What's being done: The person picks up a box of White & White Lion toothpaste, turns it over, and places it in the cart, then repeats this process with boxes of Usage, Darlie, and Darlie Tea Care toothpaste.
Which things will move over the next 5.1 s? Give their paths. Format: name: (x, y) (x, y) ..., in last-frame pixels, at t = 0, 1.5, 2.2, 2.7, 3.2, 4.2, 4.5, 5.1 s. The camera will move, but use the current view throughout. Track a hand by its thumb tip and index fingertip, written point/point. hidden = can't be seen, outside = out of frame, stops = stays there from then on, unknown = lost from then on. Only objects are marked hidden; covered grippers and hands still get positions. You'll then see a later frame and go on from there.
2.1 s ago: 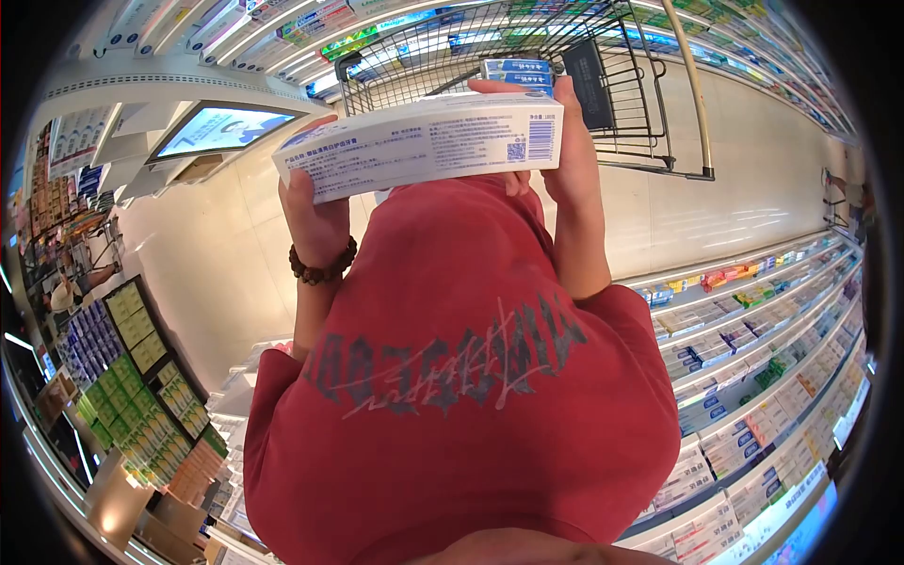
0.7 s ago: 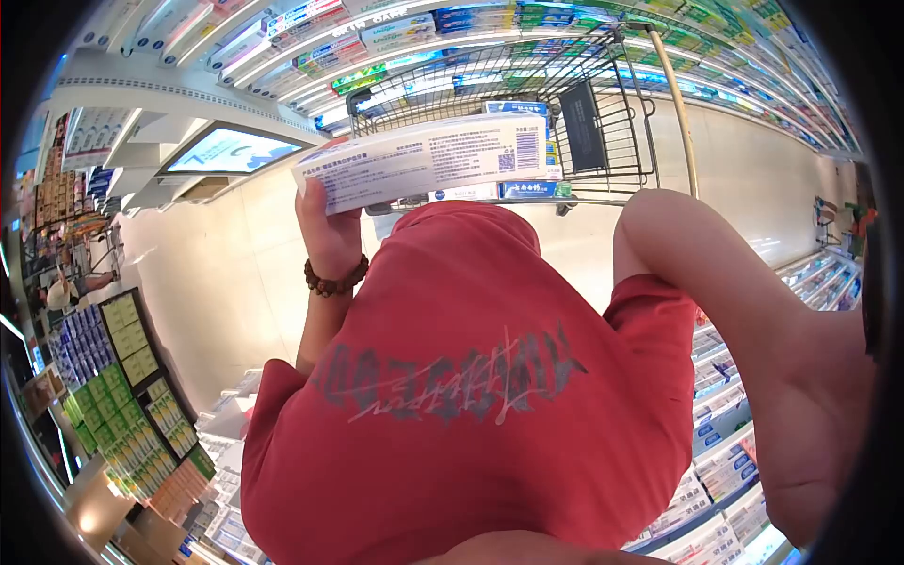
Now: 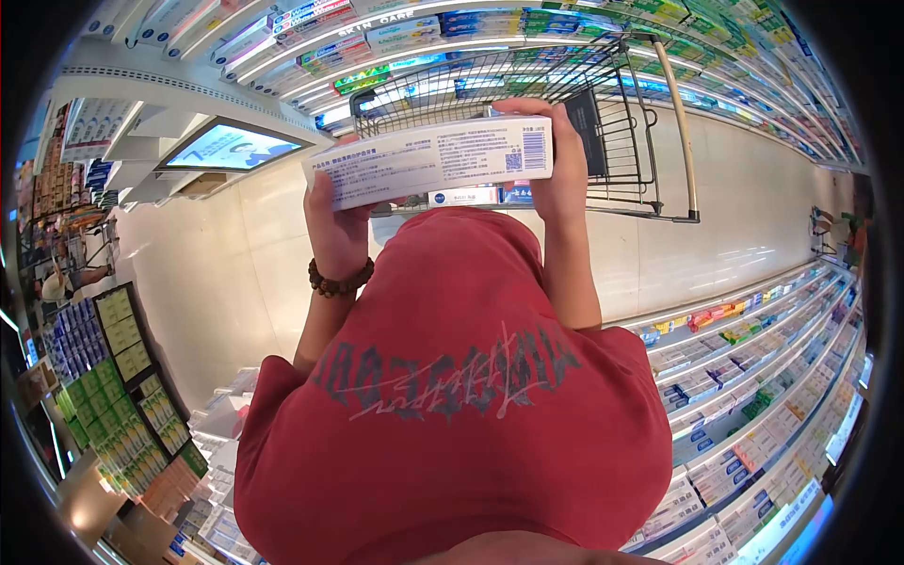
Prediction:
white sea salt toothpaste box: (431, 158) (430, 178) (448, 168) (451, 170) (436, 169) (407, 139) (408, 145) (454, 154)
left hand: (314, 173)/(353, 141) (306, 197)/(339, 160) (293, 189)/(349, 145) (316, 184)/(371, 149) (304, 182)/(359, 155) (330, 182)/(313, 138) (346, 192)/(311, 130) (415, 162)/(419, 141)
right hand: (562, 106)/(500, 108) (557, 128)/(500, 133) (576, 124)/(518, 125) (571, 123)/(519, 125) (547, 124)/(504, 117) (516, 116)/(506, 87) (495, 116)/(489, 87) (487, 158)/(500, 150)

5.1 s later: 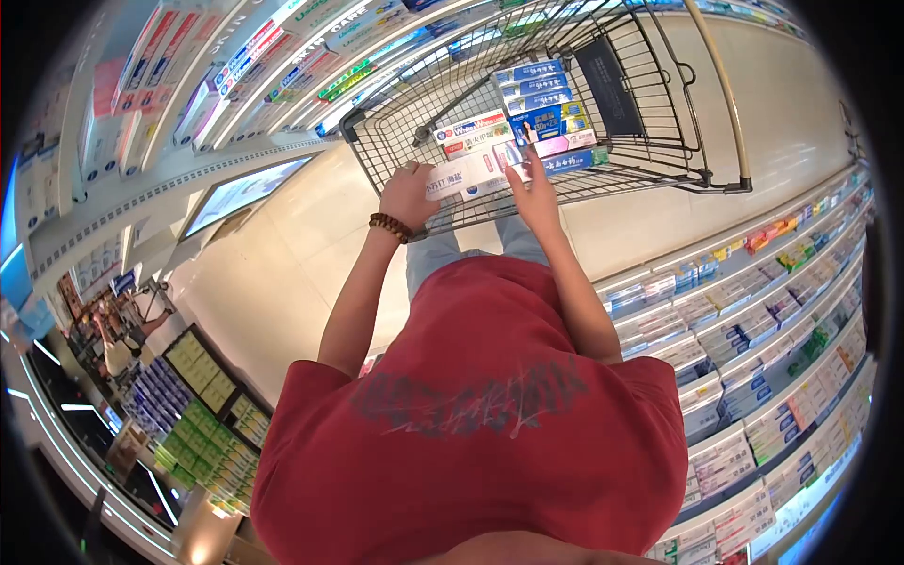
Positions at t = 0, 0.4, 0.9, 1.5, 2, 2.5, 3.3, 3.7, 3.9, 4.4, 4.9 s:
black wire shopping cart: (530, 120) (530, 120) (530, 120) (530, 120) (530, 120) (518, 107) (539, 102) (544, 99) (546, 105) (529, 115) (543, 134)
white sea salt toothpaste box: (473, 172) (462, 105) (473, 106) (462, 111) (462, 111) (462, 111) hidden hidden hidden hidden hidden
white sea salt toothpaste box: hidden hidden hidden (197, 125) (209, 113) (273, 167) (471, 117) (466, 114) (469, 90) stops
left hand: (434, 196)/(430, 169) (454, 120)/(446, 103) (457, 110)/(458, 98) (219, 146)/(212, 131) (196, 113)/(189, 105) (265, 174)/(252, 159) (477, 101)/(474, 97) (478, 104)/(468, 90) (447, 175)/(437, 187) (454, 235)/(435, 226) (461, 244)/(435, 236)
right hand: (512, 174)/(523, 156) (520, 194)/(523, 181) (520, 193)/(521, 183) (519, 192)/(518, 189) (519, 191)/(518, 187) (520, 191)/(523, 191) (519, 195)/(524, 193) (521, 196)/(525, 193) (544, 190)/(545, 174) (736, 132)/(742, 148) (738, 172)/(743, 177)

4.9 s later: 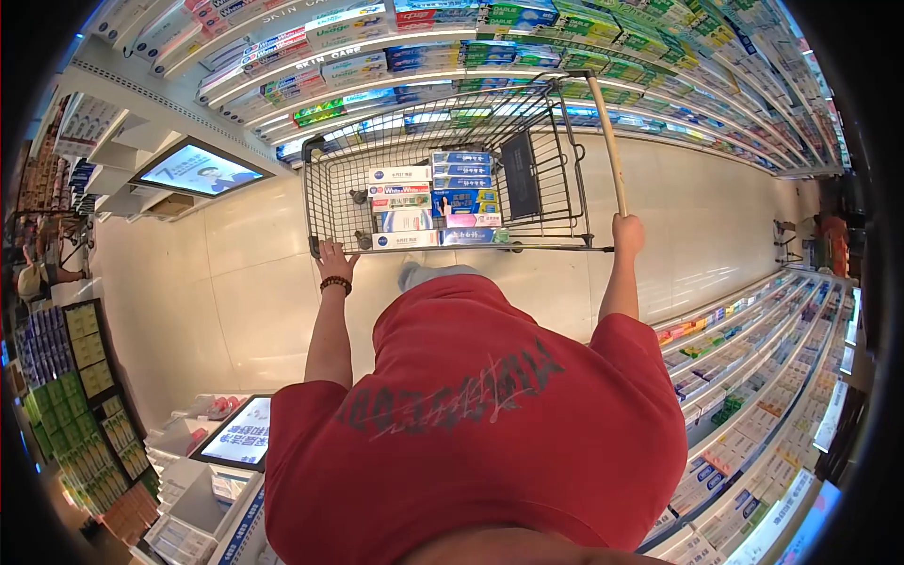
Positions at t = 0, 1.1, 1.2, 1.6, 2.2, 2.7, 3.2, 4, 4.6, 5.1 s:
black wire shopping cart: (449, 177) (471, 156) (468, 152) (471, 141) (453, 108) (454, 91) stops
white and green Usage toothpaste box: (346, 18) (346, 18) (346, 18) (346, 18) (321, 30) (360, 33) (421, 64) stops
left hand: (357, 256)/(337, 243) (382, 229)/(363, 208) (379, 226)/(361, 205) (369, 135)/(362, 137) (314, 35)/(315, 28) (351, 58)/(350, 36) (400, 59)/(402, 43) (338, 59)/(365, 55) (340, 74)/(364, 72) (349, 67)/(364, 61)
right hand: (619, 217)/(625, 224) (629, 177)/(634, 186) (626, 173)/(631, 181) (622, 163)/(631, 169) (616, 159)/(637, 154) (538, 99)/(542, 90) (468, 47)/(462, 49) (507, 41)/(480, 46) (497, 40)/(473, 49) (506, 39)/(478, 52)

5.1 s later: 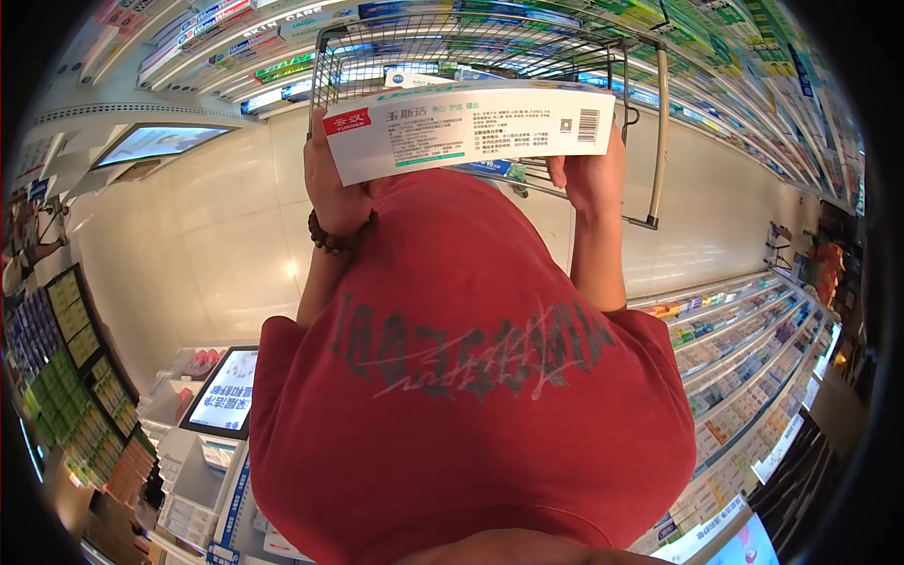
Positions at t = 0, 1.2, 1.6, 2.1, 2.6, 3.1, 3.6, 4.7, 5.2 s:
white and green Usage toothpaste box: (466, 130) (459, 117) (456, 115) (458, 115) (466, 114) (469, 117) (455, 70) (423, 69) (416, 57)
left hand: (334, 132)/(361, 99) (348, 124)/(328, 83) (340, 118)/(323, 82) (341, 129)/(335, 92) (363, 125)/(343, 89) (377, 142)/(349, 97) (332, 26)/(385, 22) (398, 135)/(388, 151) (398, 140)/(388, 151)
right hand: (607, 100)/(556, 105) (602, 89)/(551, 104) (601, 86)/(551, 103) (608, 84)/(552, 103) (612, 89)/(558, 107) (593, 102)/(557, 105) (569, 67)/(537, 48) (431, 79)/(432, 63) (403, 70)/(397, 64)

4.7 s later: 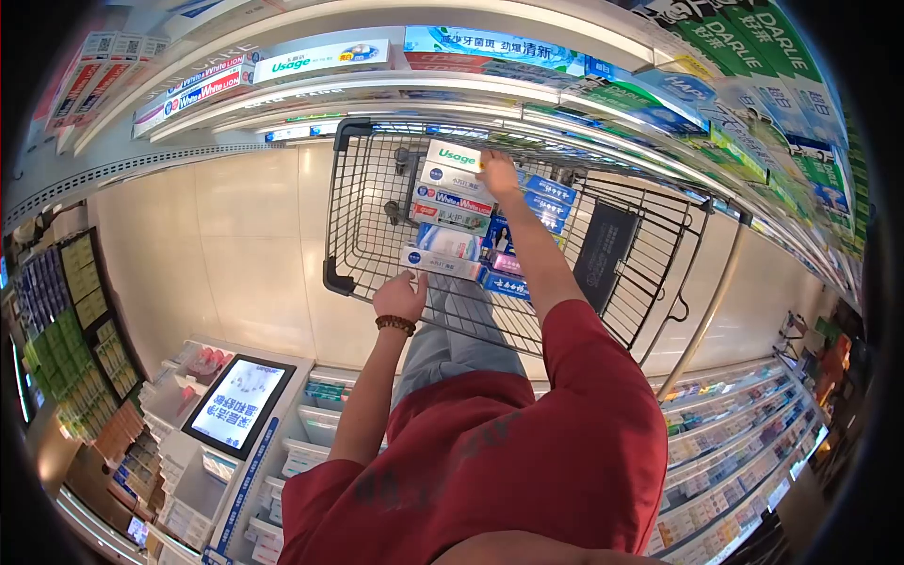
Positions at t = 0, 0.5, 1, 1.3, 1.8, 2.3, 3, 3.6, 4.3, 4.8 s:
black wire shopping cart: (501, 233) (501, 233) (501, 233) (501, 233) (501, 233) (501, 233) (501, 233) (524, 248) (534, 267) (553, 276)
white and green Usage toothpaste box: (470, 160) (462, 168) (436, 179) (436, 179) hidden hidden hidden hidden hidden hidden
white and green Usage toothpaste box: (321, 59) (321, 59) (319, 52) (322, 57) (479, 171) (468, 156) (464, 159) (483, 180) stops
left hand: (424, 276)/(412, 285) (423, 280)/(412, 284) (417, 281)/(406, 286) (417, 280)/(407, 284) (416, 281)/(407, 286) (416, 280)/(409, 286) (418, 286)/(411, 291) (430, 302)/(420, 296) (511, 357)/(508, 342) (546, 370)/(529, 356)
right hand: (477, 175)/(483, 154) (443, 184)/(437, 171) (311, 76)/(318, 47) (310, 89)/(293, 61) (482, 191)/(484, 170) (466, 159)/(470, 145) (483, 171)/(489, 168) outside outside outside

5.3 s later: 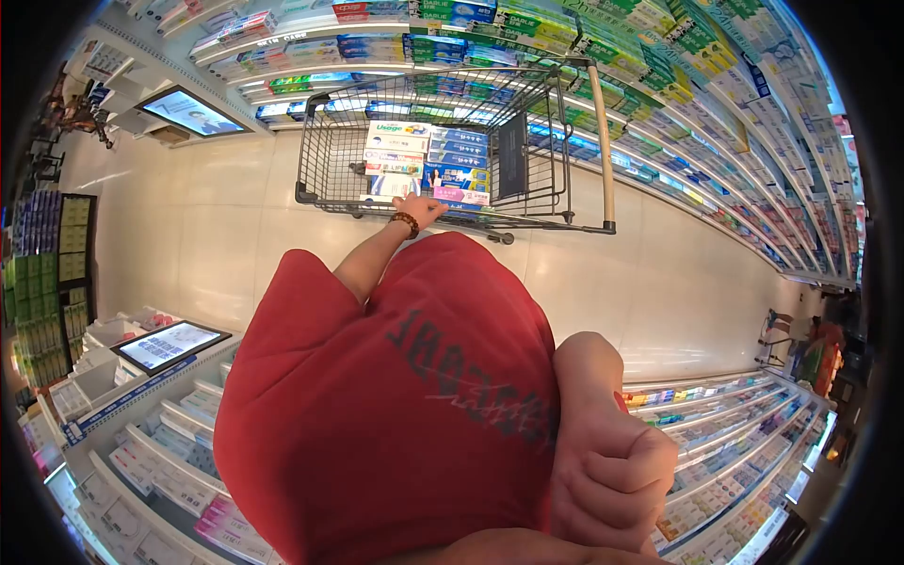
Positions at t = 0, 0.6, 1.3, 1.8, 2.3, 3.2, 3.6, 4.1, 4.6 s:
black wire shopping cart: (449, 153) (443, 156) (442, 159) (444, 158) (448, 157) (502, 145) (507, 147) (512, 149) (546, 113)
blue and green Darlie toothpaste box: hidden hidden hidden hidden hidden outside outside outside (478, 66)
left hand: (447, 210)/(438, 211) (432, 215)/(432, 218) (365, 214)/(354, 194) (329, 218)/(317, 201) (333, 219)/(326, 191) (435, 10)/(438, 1) outside outside (458, 65)/(461, 29)
right hand: (572, 558)/(572, 517) outside/(396, 554) outside/(349, 559) (471, 236)/(490, 225) (481, 227)/(494, 231) (533, 216)/(543, 225) (543, 217)/(549, 227) (547, 217)/(551, 228) (544, 106)/(514, 104)

